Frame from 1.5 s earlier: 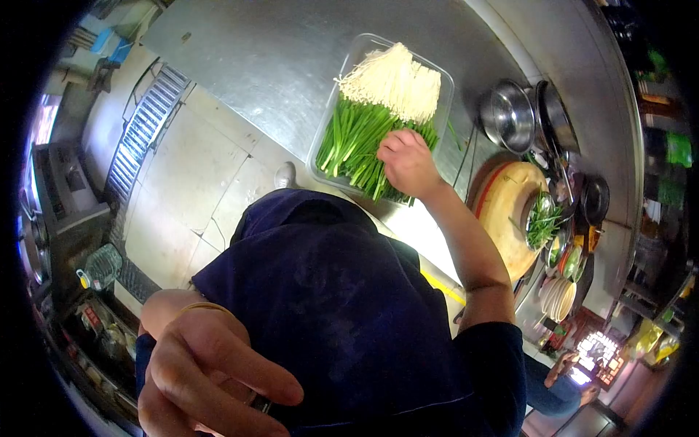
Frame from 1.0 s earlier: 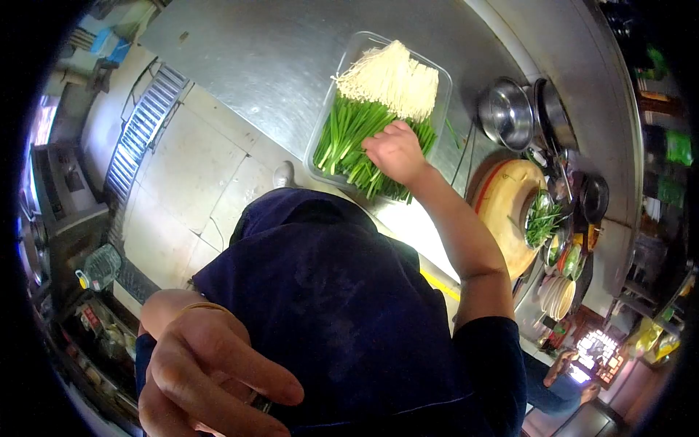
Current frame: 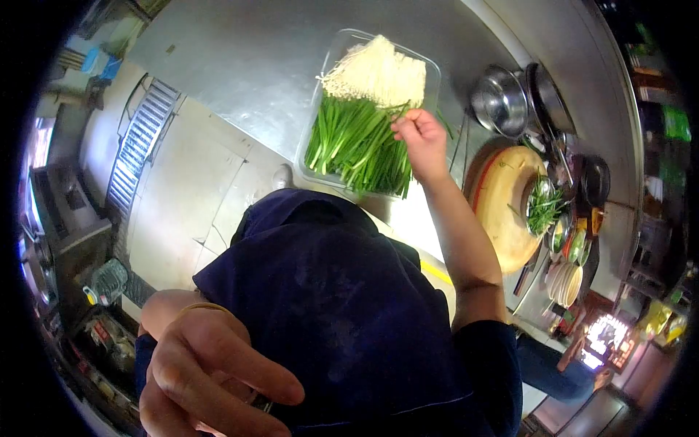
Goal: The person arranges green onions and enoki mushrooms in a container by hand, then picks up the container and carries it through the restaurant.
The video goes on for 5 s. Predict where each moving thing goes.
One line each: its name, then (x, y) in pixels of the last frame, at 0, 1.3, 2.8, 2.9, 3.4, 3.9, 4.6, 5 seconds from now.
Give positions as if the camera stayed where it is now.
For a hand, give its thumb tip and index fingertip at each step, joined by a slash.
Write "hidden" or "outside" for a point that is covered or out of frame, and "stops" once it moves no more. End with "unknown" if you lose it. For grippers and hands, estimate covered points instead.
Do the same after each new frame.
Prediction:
small bunch of green onions: (393, 122) (526, 197) (473, 169) (479, 168) (471, 169) (462, 180) (461, 172) (475, 181)
right hand: (401, 118)/(400, 121) (512, 193)/(511, 192) (455, 161)/(456, 158) (456, 159)/(459, 157) (445, 159)/(445, 162) (418, 195)/(426, 198) (431, 198)/(436, 200) (416, 201)/(417, 196)

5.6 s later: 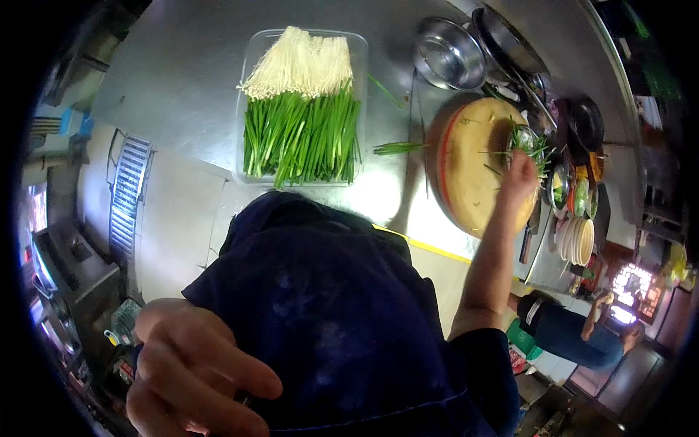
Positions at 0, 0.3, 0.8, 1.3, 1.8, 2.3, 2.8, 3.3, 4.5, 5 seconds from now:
large pile of green onions: (300, 137) (300, 137) (300, 137) (300, 137) (300, 137) (297, 136) (293, 128) (289, 127) (290, 133) (275, 137)
small bunch of green onions: (399, 147) (399, 147) (401, 154) (364, 84) (210, 90) hidden hidden hidden hidden hidden
right hand: (520, 152)/(515, 151) (565, 156)/(563, 154) (417, 150)/(412, 144) (390, 101)/(395, 93) (305, 142)/(313, 122) (272, 184)/(273, 164) (271, 174)/(263, 149) (289, 161)/(291, 132) (361, 148)/(364, 144) (286, 128)/(277, 123)

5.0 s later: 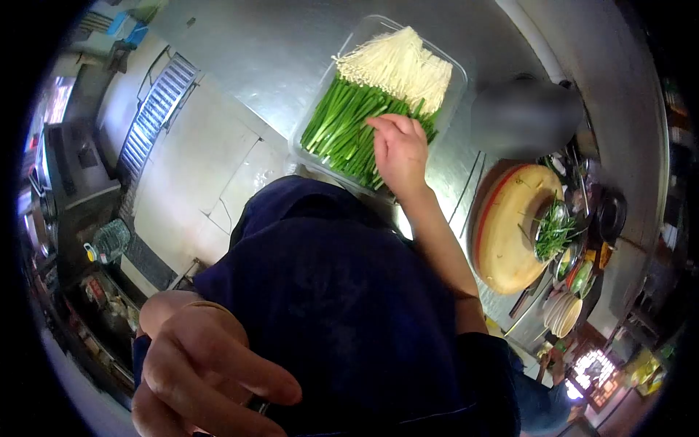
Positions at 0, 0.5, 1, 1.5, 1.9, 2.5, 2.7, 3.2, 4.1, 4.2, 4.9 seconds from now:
right hand: (378, 132)/(372, 124) (377, 121)/(373, 119) (377, 119)/(378, 115) (421, 114)/(415, 108) (398, 145)/(403, 149) (358, 161)/(362, 159) (354, 175)/(360, 174) (442, 170)/(443, 170) (568, 222)/(567, 223) (519, 183)/(522, 175) (330, 120)/(335, 118)

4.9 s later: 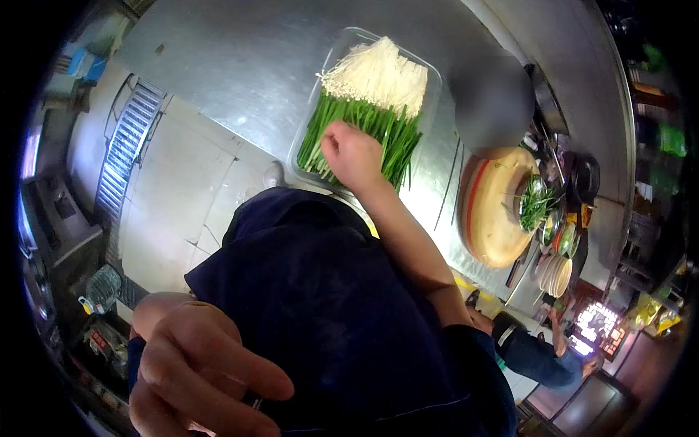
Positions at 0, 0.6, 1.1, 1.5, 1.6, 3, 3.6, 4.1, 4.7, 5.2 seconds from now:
right hand: (328, 139)/(332, 136) (378, 166)/(381, 154) (404, 186)/(408, 182) (408, 179)/(409, 172) (397, 175)/(395, 157) (384, 188)/(400, 151) (386, 178)/(408, 139) (366, 62)/(373, 45) (352, 56)/(358, 35) (346, 179)/(351, 137)

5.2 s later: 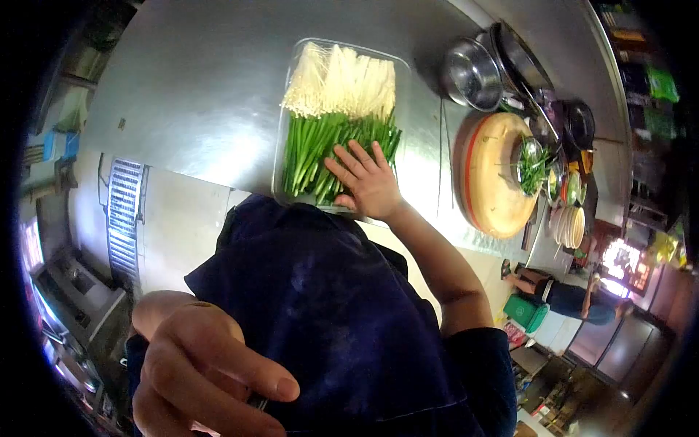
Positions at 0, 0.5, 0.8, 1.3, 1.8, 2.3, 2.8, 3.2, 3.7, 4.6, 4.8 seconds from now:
large pile of green onions: (336, 158) (336, 158) (336, 158) (336, 158) (338, 158) (334, 158) (335, 157) (334, 161) (356, 162) stops
right hand: (335, 202)/(329, 161) (303, 214)/(290, 177) (335, 217)/(314, 182) (324, 197)/(315, 174) (305, 157)/(293, 152) (316, 156)/(307, 153) (319, 178)/(315, 177) (316, 176)/(311, 176) (352, 143)/(350, 149) (389, 195)/(391, 184) (422, 178)/(424, 173)

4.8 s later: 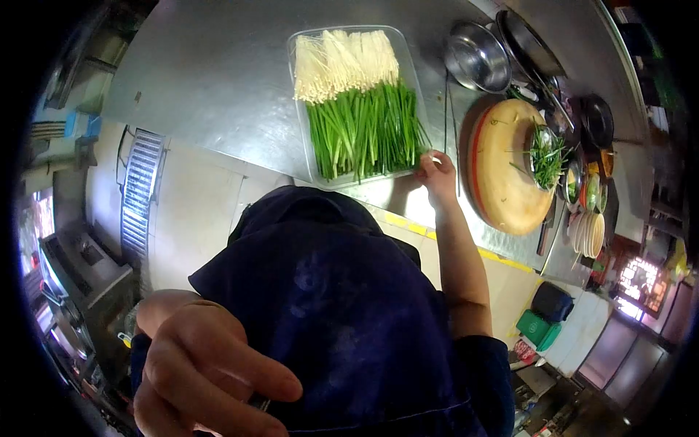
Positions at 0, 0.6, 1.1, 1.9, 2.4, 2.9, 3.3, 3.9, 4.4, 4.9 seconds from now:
right hand: (422, 156)/(425, 153) (374, 162)/(386, 138) (329, 173)/(324, 148) (399, 173)/(401, 161) (332, 203)/(321, 188) (375, 147)/(381, 131) (399, 127)/(415, 106) (381, 131)/(396, 108) (381, 157)/(380, 140) (418, 144)/(418, 135)

